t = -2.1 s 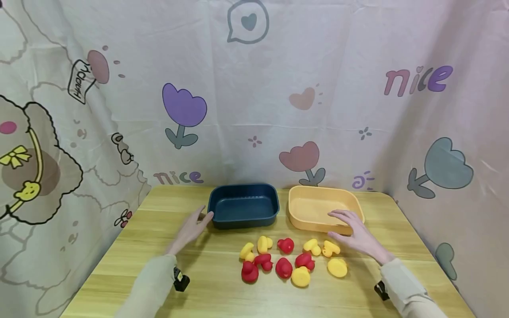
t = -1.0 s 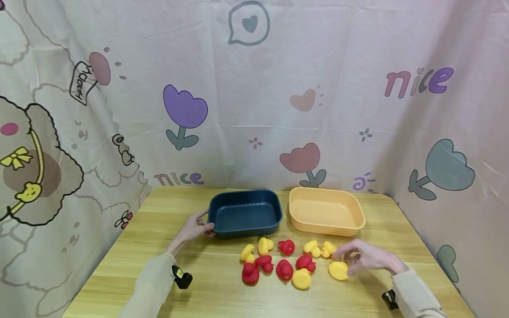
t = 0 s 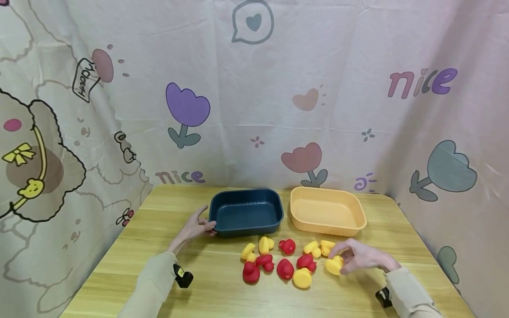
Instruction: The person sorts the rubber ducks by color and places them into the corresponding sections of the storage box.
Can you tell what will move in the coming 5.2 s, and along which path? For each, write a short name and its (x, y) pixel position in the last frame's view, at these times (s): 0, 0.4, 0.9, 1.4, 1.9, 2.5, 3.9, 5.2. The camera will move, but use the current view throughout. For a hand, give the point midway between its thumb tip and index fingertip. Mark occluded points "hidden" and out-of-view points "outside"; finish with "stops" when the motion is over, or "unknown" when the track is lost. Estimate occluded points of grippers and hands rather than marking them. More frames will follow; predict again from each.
yellow rubber duck: (334, 265) (329, 256) (315, 236) (298, 216) (283, 207) (259, 202) (233, 201) (227, 208)
right hand: (333, 270) (327, 260) (312, 239) (294, 217) (279, 207) (253, 203) (225, 202) (307, 233)

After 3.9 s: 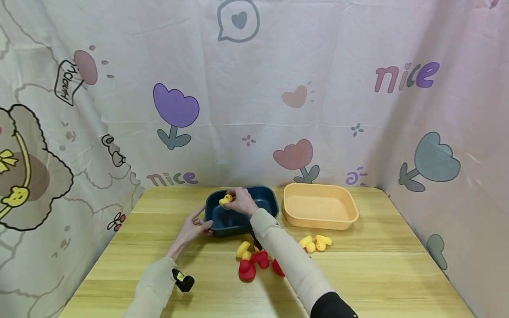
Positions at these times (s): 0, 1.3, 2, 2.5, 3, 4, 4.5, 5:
yellow rubber duck: (323, 242) (323, 242) (323, 242) (323, 242) (320, 243) (321, 244) (319, 237) (315, 228)
right hand: (218, 202) (300, 229) (316, 241) (317, 242) (316, 243) (316, 246) (315, 238) (313, 229)

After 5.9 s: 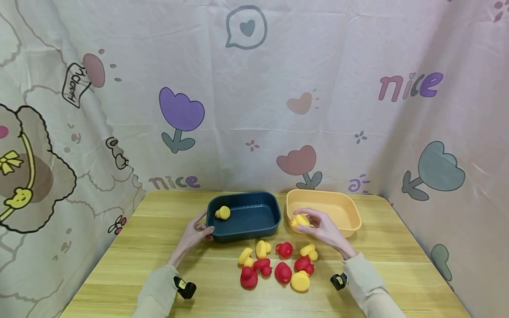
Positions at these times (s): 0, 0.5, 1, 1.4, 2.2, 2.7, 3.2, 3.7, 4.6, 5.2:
yellow rubber duck: (300, 222) (284, 217) (272, 213) (261, 214) (244, 214) (235, 218) (229, 222) (226, 230) stops
right hand: (291, 223) (275, 219) (262, 214) (253, 215) (234, 216) (226, 219) (222, 219) (231, 219) (294, 239) (306, 247)

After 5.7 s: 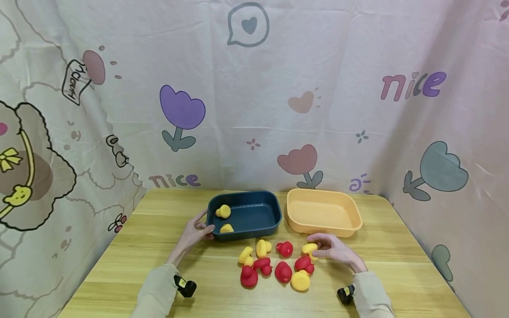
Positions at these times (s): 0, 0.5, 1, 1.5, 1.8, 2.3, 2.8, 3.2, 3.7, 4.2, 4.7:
yellow rubber duck: (310, 251) (310, 251) (309, 250) (309, 249) (309, 247) (307, 243) (304, 236) (299, 228) (289, 220) (279, 208) (272, 200)
right hand: (306, 250) (305, 251) (305, 251) (305, 250) (305, 247) (303, 243) (300, 235) (296, 228) (286, 220) (275, 207) (268, 198)

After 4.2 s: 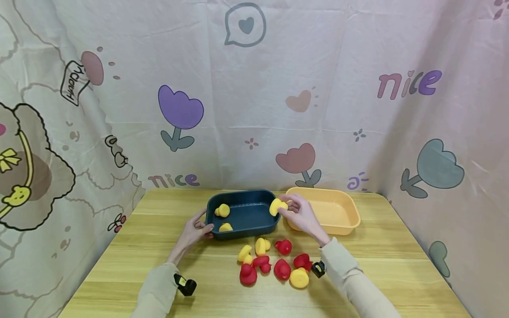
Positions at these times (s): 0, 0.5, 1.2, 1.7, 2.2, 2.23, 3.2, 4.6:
yellow rubber duck: (278, 207) (270, 199) (258, 194) (253, 197) (249, 198) (249, 198) (247, 208) (247, 208)
right hand: (273, 206) (266, 197) (253, 193) (249, 194) (244, 196) (244, 196) (242, 197) (297, 250)

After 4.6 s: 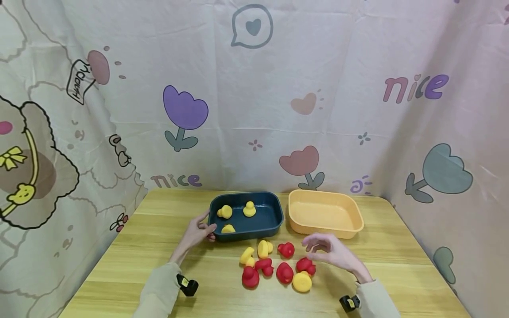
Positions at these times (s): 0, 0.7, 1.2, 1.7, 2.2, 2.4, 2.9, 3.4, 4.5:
yellow rubber duck: (302, 282) (302, 282) (302, 282) (302, 282) (303, 283) (306, 283) (306, 282) (305, 277) (291, 251)
right hand: (301, 253) (304, 272) (303, 282) (299, 285) (299, 286) (300, 286) (300, 286) (299, 279) (284, 252)

